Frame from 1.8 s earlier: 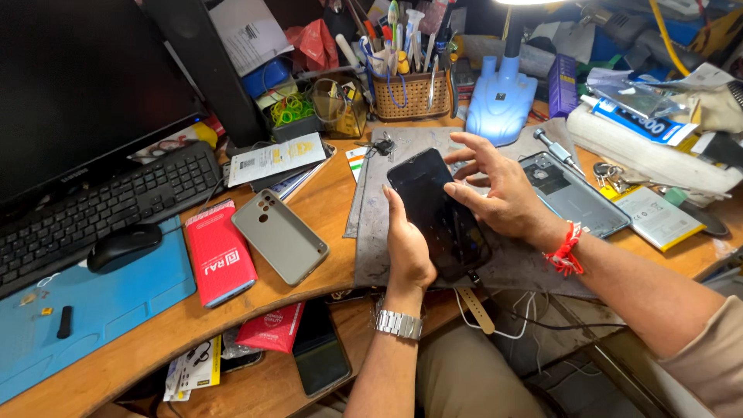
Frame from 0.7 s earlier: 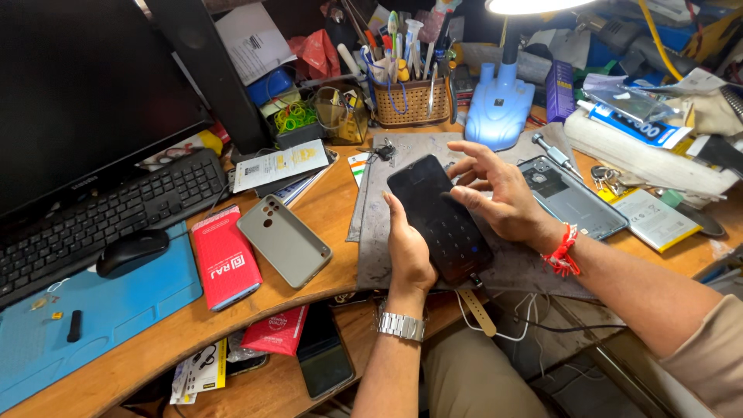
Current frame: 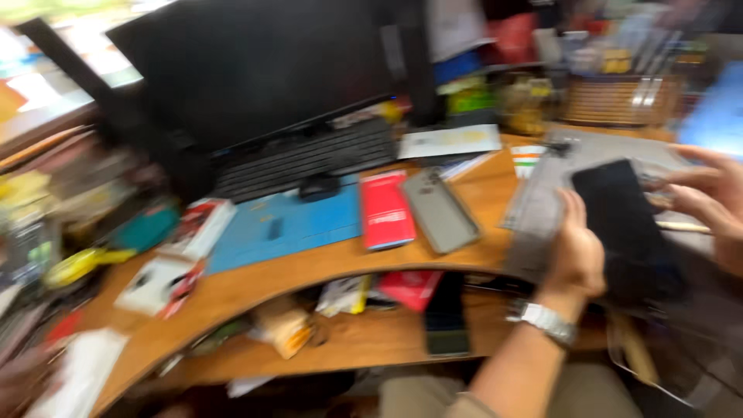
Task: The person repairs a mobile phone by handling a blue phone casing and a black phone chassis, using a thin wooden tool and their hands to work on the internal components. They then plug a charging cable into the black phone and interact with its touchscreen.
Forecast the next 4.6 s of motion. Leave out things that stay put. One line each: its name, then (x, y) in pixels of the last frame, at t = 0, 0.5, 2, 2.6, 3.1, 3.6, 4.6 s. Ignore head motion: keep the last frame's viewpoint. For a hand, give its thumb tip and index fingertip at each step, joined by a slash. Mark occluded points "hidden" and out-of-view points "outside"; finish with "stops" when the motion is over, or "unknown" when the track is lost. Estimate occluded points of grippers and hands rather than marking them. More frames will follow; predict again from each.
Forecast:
left hand: (518, 202)/(566, 189) (550, 194)/(621, 192) (575, 193)/(642, 186) (571, 192)/(633, 184) (572, 193)/(638, 186) (572, 192)/(637, 186) (572, 194)/(630, 184)
right hand: (664, 182)/(662, 151) (681, 192)/(676, 155) (651, 221)/(673, 164) (652, 215)/(669, 163) stops

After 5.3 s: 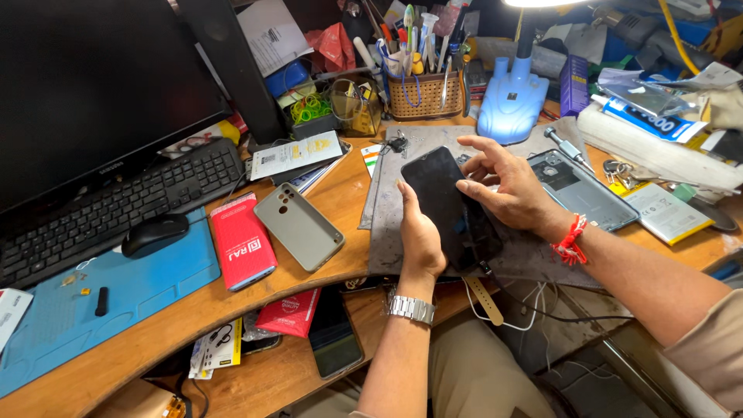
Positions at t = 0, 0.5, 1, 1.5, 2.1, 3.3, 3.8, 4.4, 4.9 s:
right hand: (462, 185)/(461, 141) (456, 205)/(456, 142) (473, 246)/(453, 146) (476, 248)/(451, 149) (476, 211)/(459, 131) (464, 188)/(462, 126) (471, 220)/(458, 130) (467, 201)/(471, 112) (468, 226)/(463, 127)

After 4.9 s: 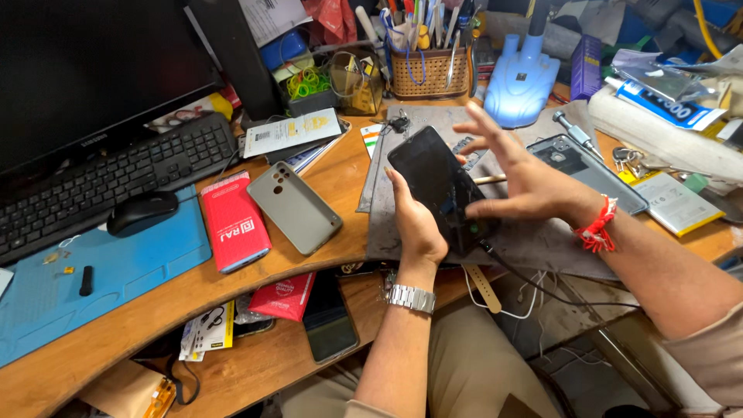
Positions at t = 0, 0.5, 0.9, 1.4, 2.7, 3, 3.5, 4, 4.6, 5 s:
right hand: (472, 215)/(472, 110) (461, 195)/(456, 124) (497, 184)/(473, 154) (474, 209)/(451, 146) (474, 179)/(479, 101) (487, 165)/(484, 97) (488, 157)/(484, 96) (486, 155)/(483, 99) (482, 161)/(480, 102) (466, 200)/(468, 109)

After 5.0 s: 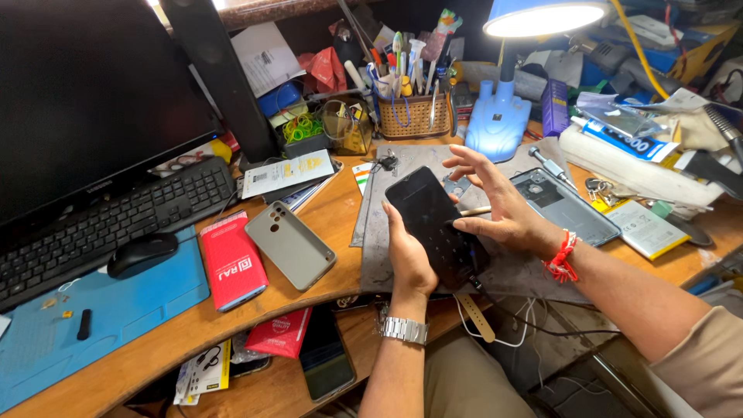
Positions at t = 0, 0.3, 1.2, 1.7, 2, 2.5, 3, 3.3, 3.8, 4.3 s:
right hand: (455, 229)/(452, 147) (449, 230)/(449, 151) (446, 234)/(451, 153) (447, 238)/(449, 153) (445, 247)/(442, 159) (467, 253)/(446, 162) (466, 237)/(450, 151) (437, 231)/(445, 156) (439, 229)/(444, 160) (452, 239)/(445, 156)

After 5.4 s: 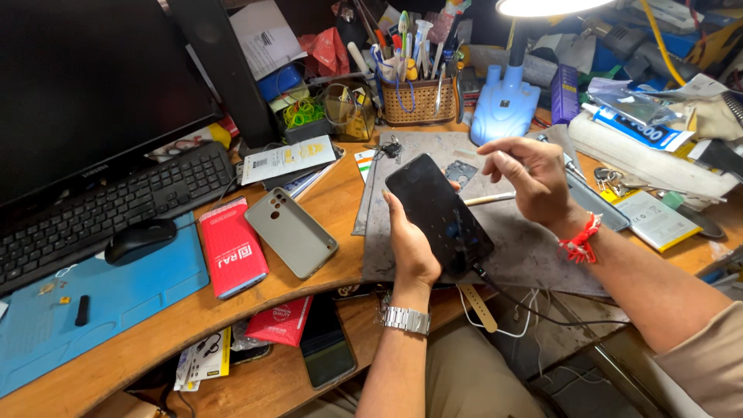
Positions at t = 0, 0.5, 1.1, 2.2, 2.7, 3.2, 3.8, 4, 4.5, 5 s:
right hand: (492, 158)/(478, 151) (475, 168)/(490, 175) (476, 168)/(480, 160) (477, 169)/(482, 163) (487, 166)/(484, 148) (488, 167)/(485, 147) (482, 171)/(480, 151) stops

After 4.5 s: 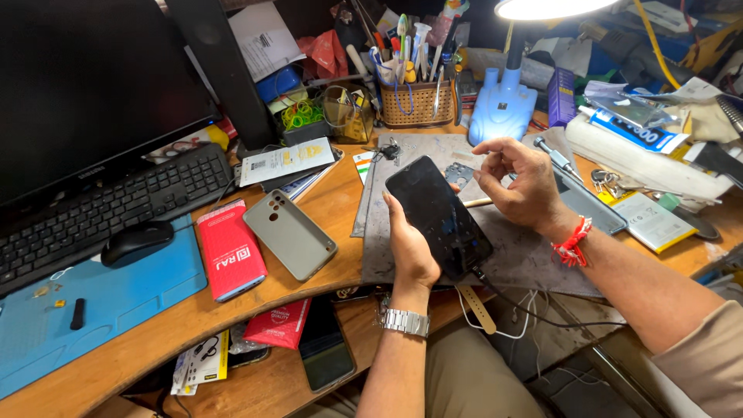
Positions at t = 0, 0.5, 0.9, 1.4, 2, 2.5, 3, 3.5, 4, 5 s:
thin wooden tool: (478, 202) (478, 202) (478, 202) (471, 204) (518, 118) (549, 148) (585, 171) stops
small dark motherboard cover plate: (459, 175) (459, 175) (459, 175) (459, 175) (459, 175) (459, 175) (459, 175) (459, 175) (457, 174) (485, 143)
right hand: (477, 174)/(477, 152) (476, 173)/(477, 152) (476, 172)/(476, 151) (477, 188)/(466, 168) (526, 134)/(521, 127) (563, 153)/(557, 145) (460, 183)/(459, 192) (475, 171)/(472, 180) (462, 182)/(465, 164) (494, 150)/(485, 146)

